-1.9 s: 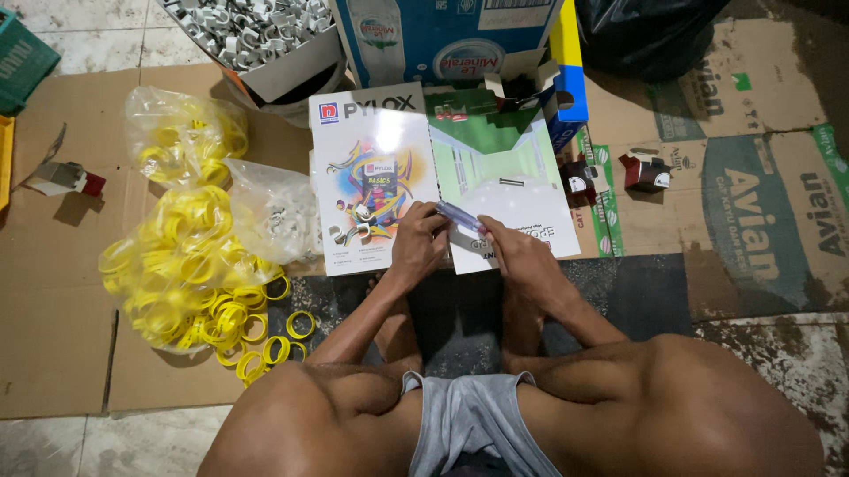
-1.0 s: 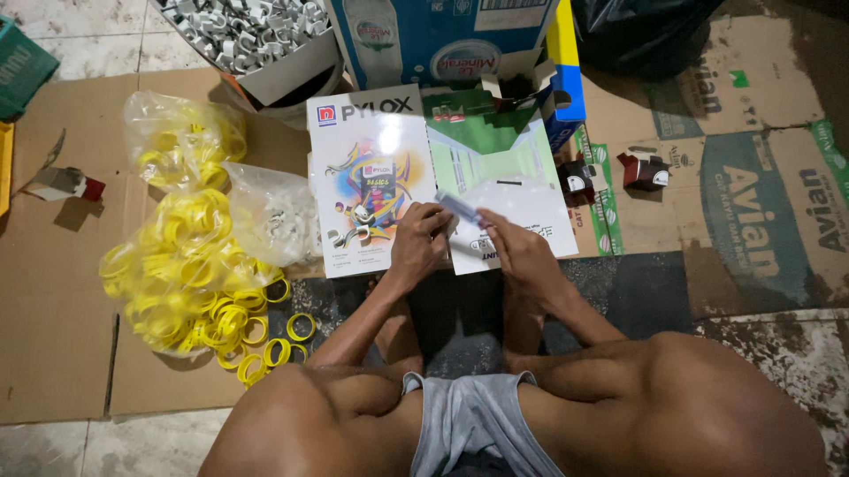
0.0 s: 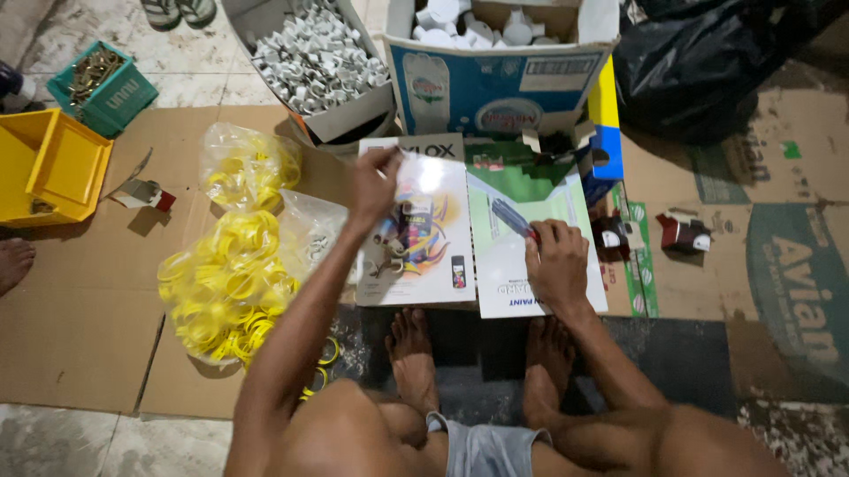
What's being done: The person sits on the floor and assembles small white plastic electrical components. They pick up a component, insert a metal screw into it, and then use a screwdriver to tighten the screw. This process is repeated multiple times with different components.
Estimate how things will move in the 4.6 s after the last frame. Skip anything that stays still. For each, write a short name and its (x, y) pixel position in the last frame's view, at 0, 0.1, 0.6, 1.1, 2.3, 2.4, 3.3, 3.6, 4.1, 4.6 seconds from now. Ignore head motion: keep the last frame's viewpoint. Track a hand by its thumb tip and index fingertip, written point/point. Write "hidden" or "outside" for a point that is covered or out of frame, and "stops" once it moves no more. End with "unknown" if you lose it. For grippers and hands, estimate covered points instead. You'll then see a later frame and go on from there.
screwdriver with blue and red handle: (529, 233) (529, 231) (517, 223) (519, 219) (546, 228) (547, 229) (547, 231) (543, 231) (535, 227) (535, 227)
small white plastic clip: (397, 156) (366, 118) (304, 5) hidden hidden hidden hidden hidden hidden hidden
small white plastic clip: hidden hidden hidden hidden (405, 246) (404, 245) (487, 250) stops
left hand: (402, 158)/(400, 151) (371, 118)/(369, 114) (301, 13)/outside (318, 20)/(319, 4) (407, 252)/(414, 244) (407, 254)/(411, 242) (484, 252)/(492, 241) (491, 262)/(494, 244) (493, 258)/(497, 244) (520, 327)/(508, 242)
right hand: (528, 241)/(533, 227) (528, 241)/(531, 227) (528, 243)/(531, 224) (528, 242)/(531, 223) (535, 239)/(538, 225) (534, 240)/(538, 226) (535, 241)/(538, 226) (534, 243)/(536, 227) (554, 183)/(554, 172) (561, 141)/(571, 137)

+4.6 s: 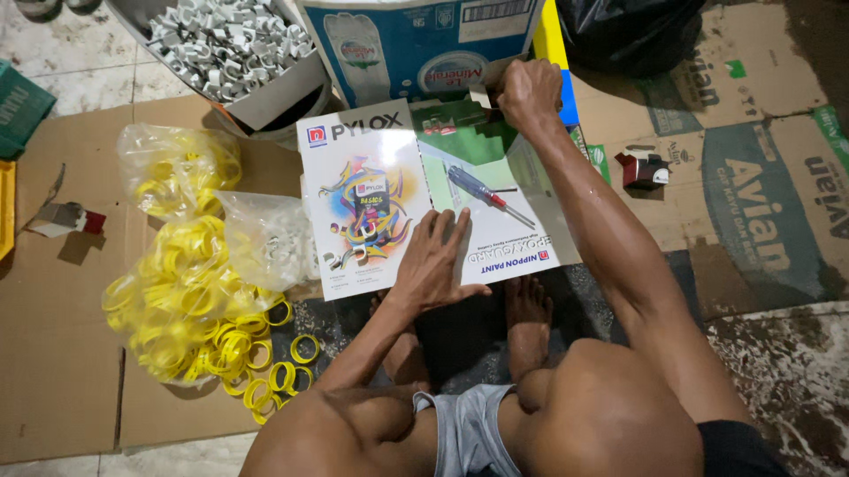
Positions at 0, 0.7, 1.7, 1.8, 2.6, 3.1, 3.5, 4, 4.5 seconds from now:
screwdriver with blue and red handle: (491, 197) (491, 197) (491, 197) (491, 197) (486, 216) (489, 251) (501, 240) (489, 246) (487, 252)
small white plastic clip: (450, 223) (456, 221) (454, 230) (452, 230) (453, 242) stops
left hand: (492, 297)/(466, 211) (465, 240)/(465, 217) (456, 233)/(457, 226) (456, 232)/(455, 224) (459, 244)/(459, 236) (456, 246)/(456, 240) (458, 246)/(459, 236) (458, 245)/(456, 241) (453, 246)/(452, 242)
right hand: (508, 93)/(518, 87) (493, 159)/(494, 159) (456, 224)/(457, 220) (453, 227)/(455, 223) (494, 225)/(488, 207) (500, 259)/(491, 240) (510, 252)/(500, 231) (500, 256)/(491, 238) (494, 257)/(486, 243)

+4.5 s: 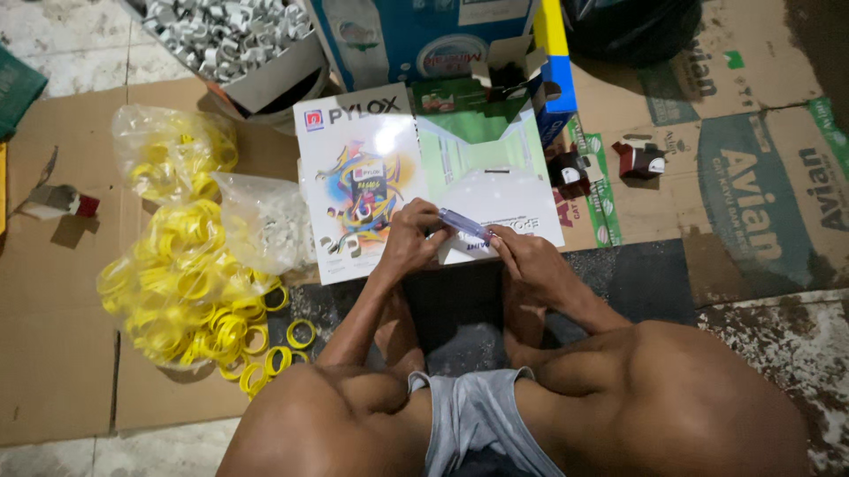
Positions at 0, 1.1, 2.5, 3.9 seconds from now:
screwdriver with blue and red handle: (484, 235) (482, 177) stops
small white plastic clip: (447, 229) (422, 178) (239, 42) outside
left hand: (450, 231)/(450, 227) (431, 183)/(426, 177) (242, 38)/(243, 44) (229, 3)/outside
right hand: (491, 241)/(483, 228) (482, 185)/(485, 170) stops

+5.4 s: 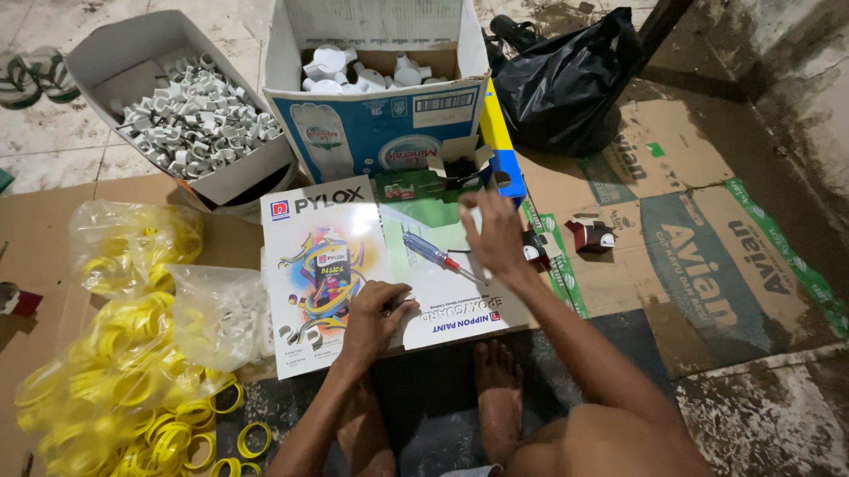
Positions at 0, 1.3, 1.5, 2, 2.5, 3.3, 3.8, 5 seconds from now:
screwdriver with blue and red handle: (446, 261) (446, 261) (446, 261) (446, 261) (446, 261) (446, 261) (440, 267) (442, 294)
small dark metal screw: hidden hidden (448, 180) (418, 287) (408, 294) stops
right hand: (461, 213)/(461, 204) (460, 160)/(466, 153) (453, 189)/(453, 172) (442, 300)/(422, 291) (411, 294)/(407, 288) (410, 297)/(404, 293) (442, 273)/(435, 255) (447, 307)/(437, 285)

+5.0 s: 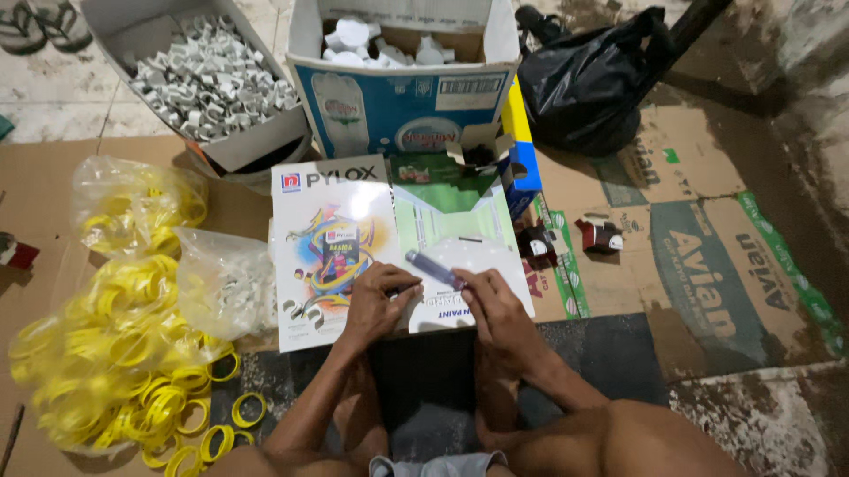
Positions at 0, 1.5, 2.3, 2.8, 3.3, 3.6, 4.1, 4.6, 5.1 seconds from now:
screwdriver with blue and red handle: (456, 281) (464, 261) (463, 242) (462, 242) (462, 242) (461, 240) (461, 238) (466, 242) (467, 244)
small white plastic clip: (417, 286) (417, 284) (385, 247) (249, 125) (184, 43) (187, 37) hidden hidden hidden
small dark metal screw: (418, 281) (418, 279) (385, 240) (283, 137) (174, 26) hidden hidden hidden hidden
left hand: (420, 289)/(419, 285) (418, 287)/(420, 280) (391, 255)/(388, 243) (258, 126)/(246, 116) (196, 51)/(201, 55) (200, 43)/(184, 24) (202, 55)/(205, 37) (328, 315)/(331, 284) (342, 317)/(354, 296)
right hand: (461, 294)/(452, 272) (467, 269)/(463, 253) (459, 250)/(467, 231) (460, 251)/(464, 232) (462, 251)/(465, 232) (460, 250)/(465, 232) (460, 248)/(464, 231) (461, 252)/(472, 236) (464, 251)/(472, 235)

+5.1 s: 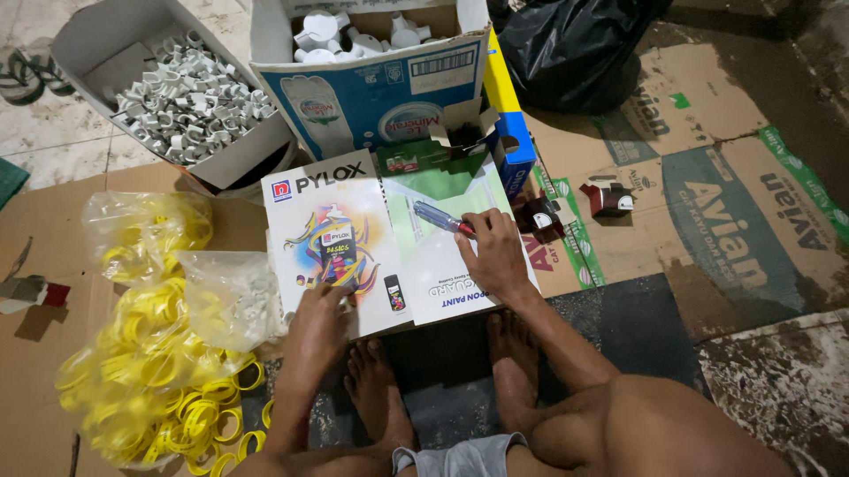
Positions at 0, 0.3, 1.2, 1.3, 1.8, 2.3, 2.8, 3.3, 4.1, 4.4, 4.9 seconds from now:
small white plastic clip: (346, 299) (411, 273) (419, 259) (420, 259) (421, 258) (422, 264) stops
small dark metal screw: hidden hidden hidden hidden hidden (458, 148) (425, 262) stops
left hand: (346, 317)/(355, 295) (408, 286)/(418, 264) (422, 264)/(420, 249) (423, 264)/(422, 250) (421, 266)/(423, 251) (422, 268)/(423, 257) (424, 272)/(425, 263) stops
right hand: (458, 236)/(464, 218) (457, 236)/(464, 216) (472, 171)/(470, 164) (470, 144)/(469, 136) (470, 133)/(471, 142) (463, 140)/(460, 129) (431, 264)/(427, 260) stops

